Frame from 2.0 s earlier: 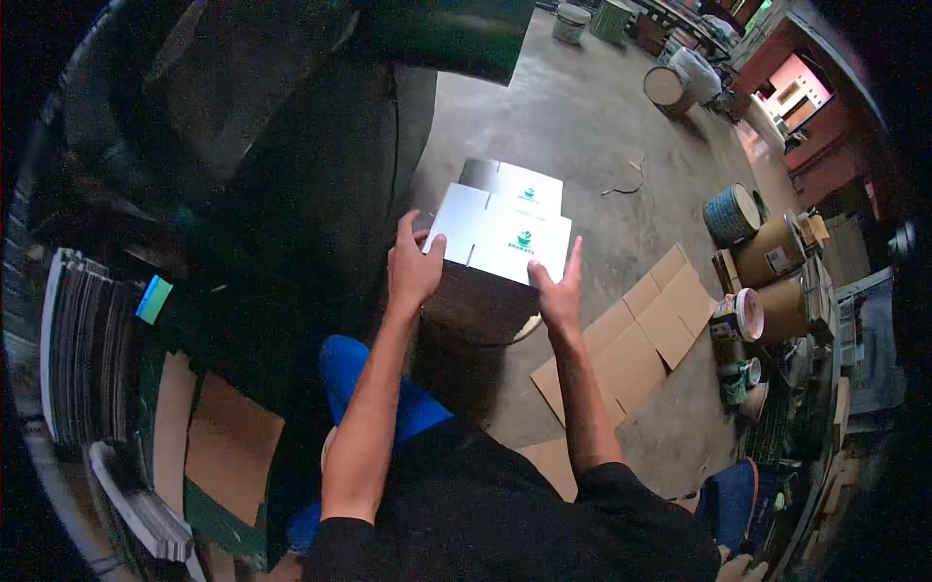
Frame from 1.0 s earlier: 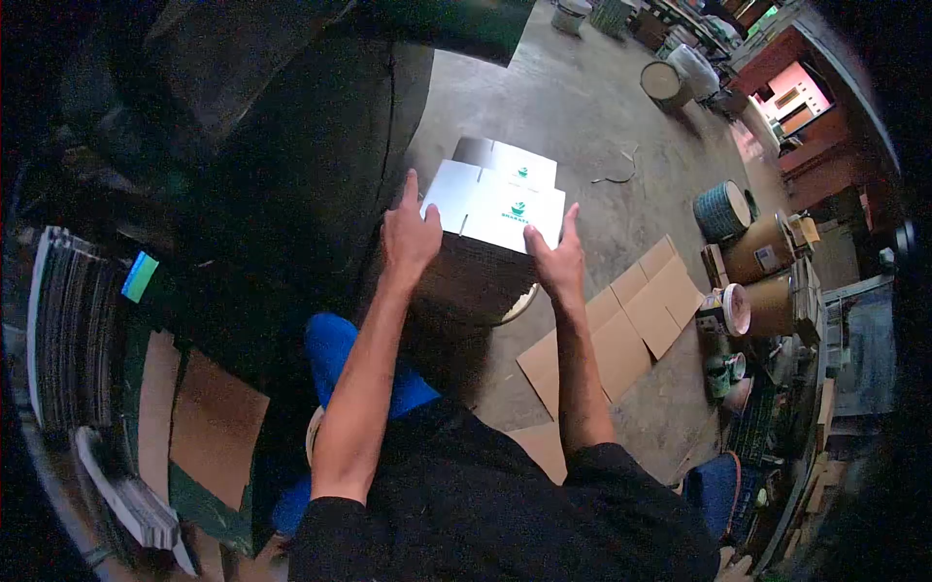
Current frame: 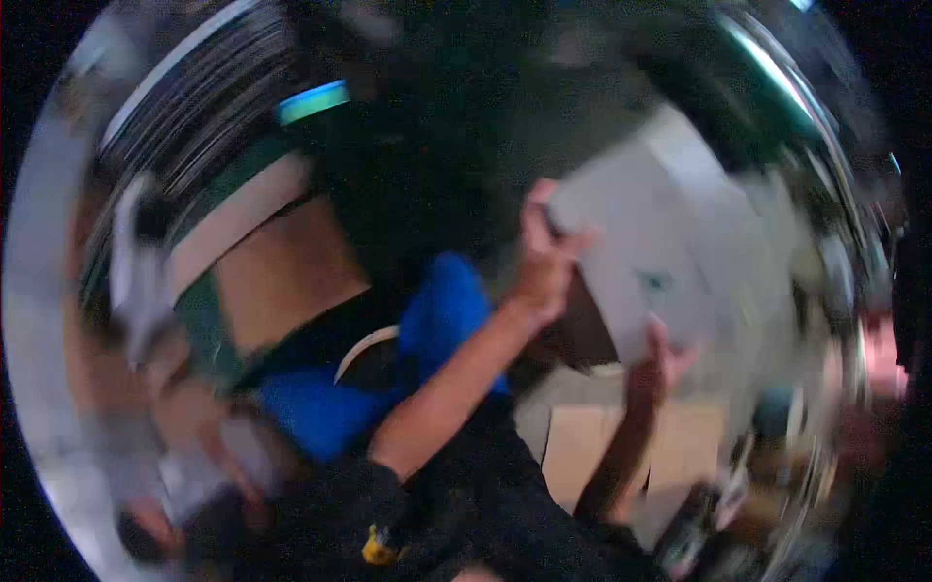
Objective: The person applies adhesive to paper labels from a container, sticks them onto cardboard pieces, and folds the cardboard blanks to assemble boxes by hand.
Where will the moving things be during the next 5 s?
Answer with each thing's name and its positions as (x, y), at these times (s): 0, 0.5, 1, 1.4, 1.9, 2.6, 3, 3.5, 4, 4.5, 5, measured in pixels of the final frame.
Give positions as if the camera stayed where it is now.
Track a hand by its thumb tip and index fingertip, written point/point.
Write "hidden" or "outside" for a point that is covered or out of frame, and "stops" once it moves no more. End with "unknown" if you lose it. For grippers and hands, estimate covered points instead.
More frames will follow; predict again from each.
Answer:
bundle of flattened white boxes with green logo: (655, 240) (356, 348) (410, 388) (431, 352) (461, 334) (714, 228) (687, 233) (696, 239) stops
left hand: (595, 237)/(559, 189) (342, 345)/(326, 285) (394, 364)/(384, 315) (344, 366)/(340, 292) (403, 293)/(371, 236) (359, 309)/(337, 277) (397, 286)/(380, 258) (399, 285)/(382, 255) (385, 297)/(373, 266) (360, 308)/(351, 279) (370, 307)/(363, 277)
right hand: (638, 331)/(685, 315) (413, 302)/(436, 252) (383, 356)/(334, 273) (424, 313)/(421, 265) (439, 295)/(443, 258) (723, 194)/(721, 192) (698, 213)/(693, 218) (688, 209)/(698, 196) (643, 216)/(639, 205) (645, 221)/(646, 211) (636, 294)/(670, 256)

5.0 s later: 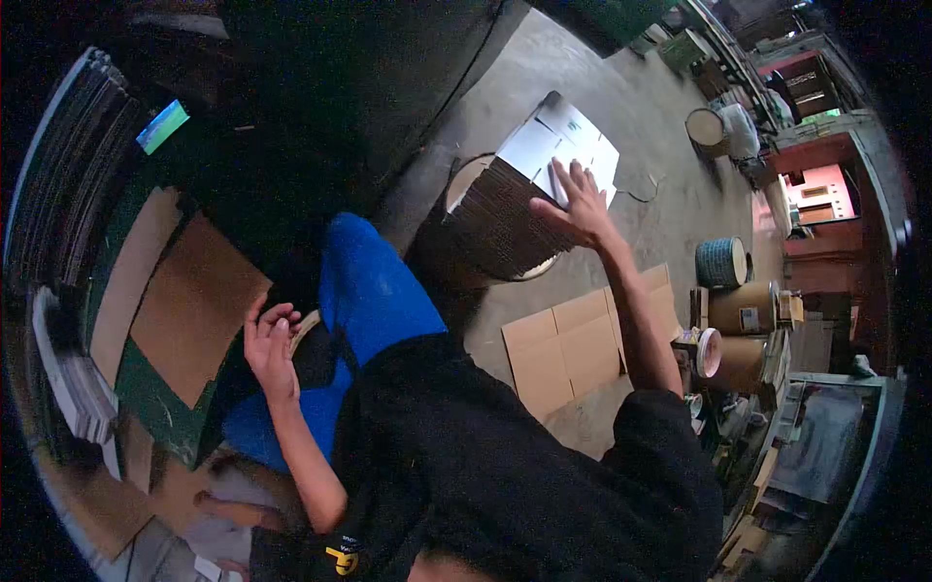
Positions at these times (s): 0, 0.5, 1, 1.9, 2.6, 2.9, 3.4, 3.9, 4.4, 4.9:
slotted cardboard box blank: (133, 278) (133, 278) (133, 278) (139, 281) (161, 267) (167, 269) (166, 262) (171, 249) stops
thin stack of slotted cardboard blanks: (131, 281) (131, 281) (131, 281) (137, 287) (161, 273) (166, 275) (165, 268) (170, 254) stops
left hand: (283, 320)/(265, 293) (266, 341)/(253, 320) (179, 382)/(163, 381) (174, 383)/(162, 384) (174, 386)/(161, 385) (175, 384)/(161, 385) (171, 386)/(159, 388) (157, 352)/(147, 355) unknown
right hand: (536, 204)/(559, 158) (540, 208)/(560, 163) (230, 294)/(222, 258) (127, 285)/(110, 258) (138, 273)/(125, 257) (144, 270)/(125, 262) (130, 280)/(119, 270) (331, 259)/(335, 226) unknown

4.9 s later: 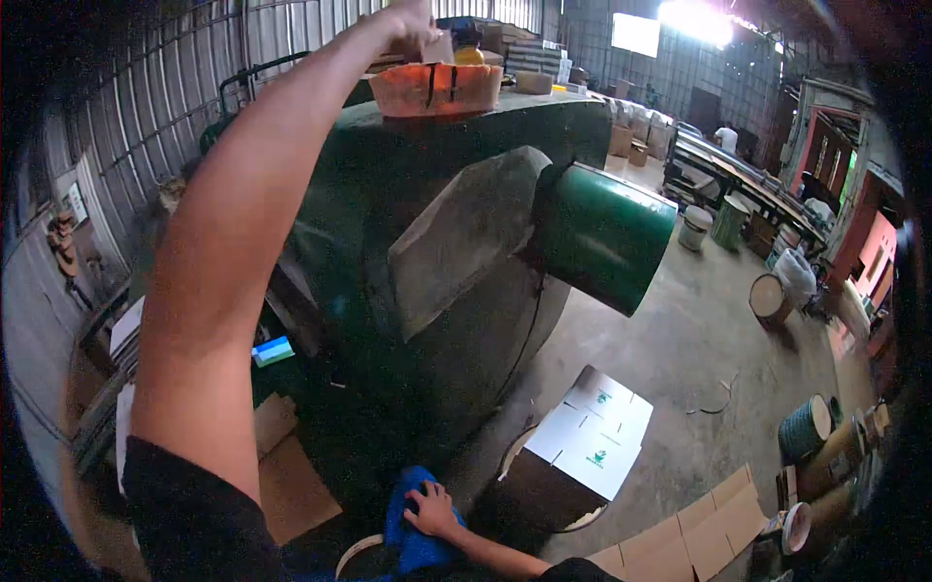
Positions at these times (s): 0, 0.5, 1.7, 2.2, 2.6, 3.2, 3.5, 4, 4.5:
small white glue spreader card: (437, 49) (426, 36) hidden (165, 495) (190, 497) (189, 500) (190, 496) (187, 506) (181, 507)
left hand: (440, 33)/(427, 33) (425, 11)/(412, 10) unknown

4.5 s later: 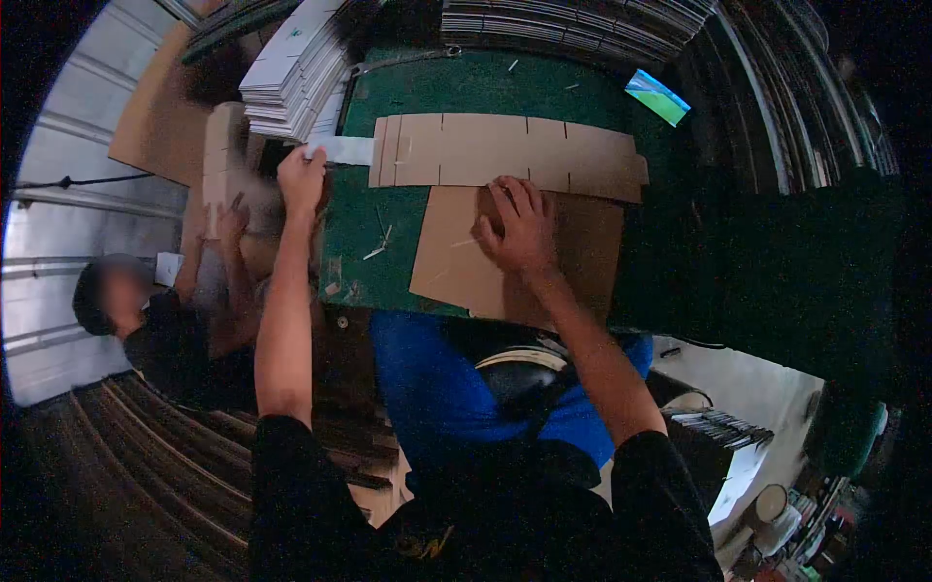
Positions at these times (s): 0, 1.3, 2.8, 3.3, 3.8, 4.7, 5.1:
slotted cardboard box blank: (517, 151) (517, 151) (517, 151) (517, 151) (517, 151) (584, 166) (539, 271)
right hand: (490, 219)/(498, 185) (491, 220)/(499, 186) (471, 220)/(471, 194) unknown

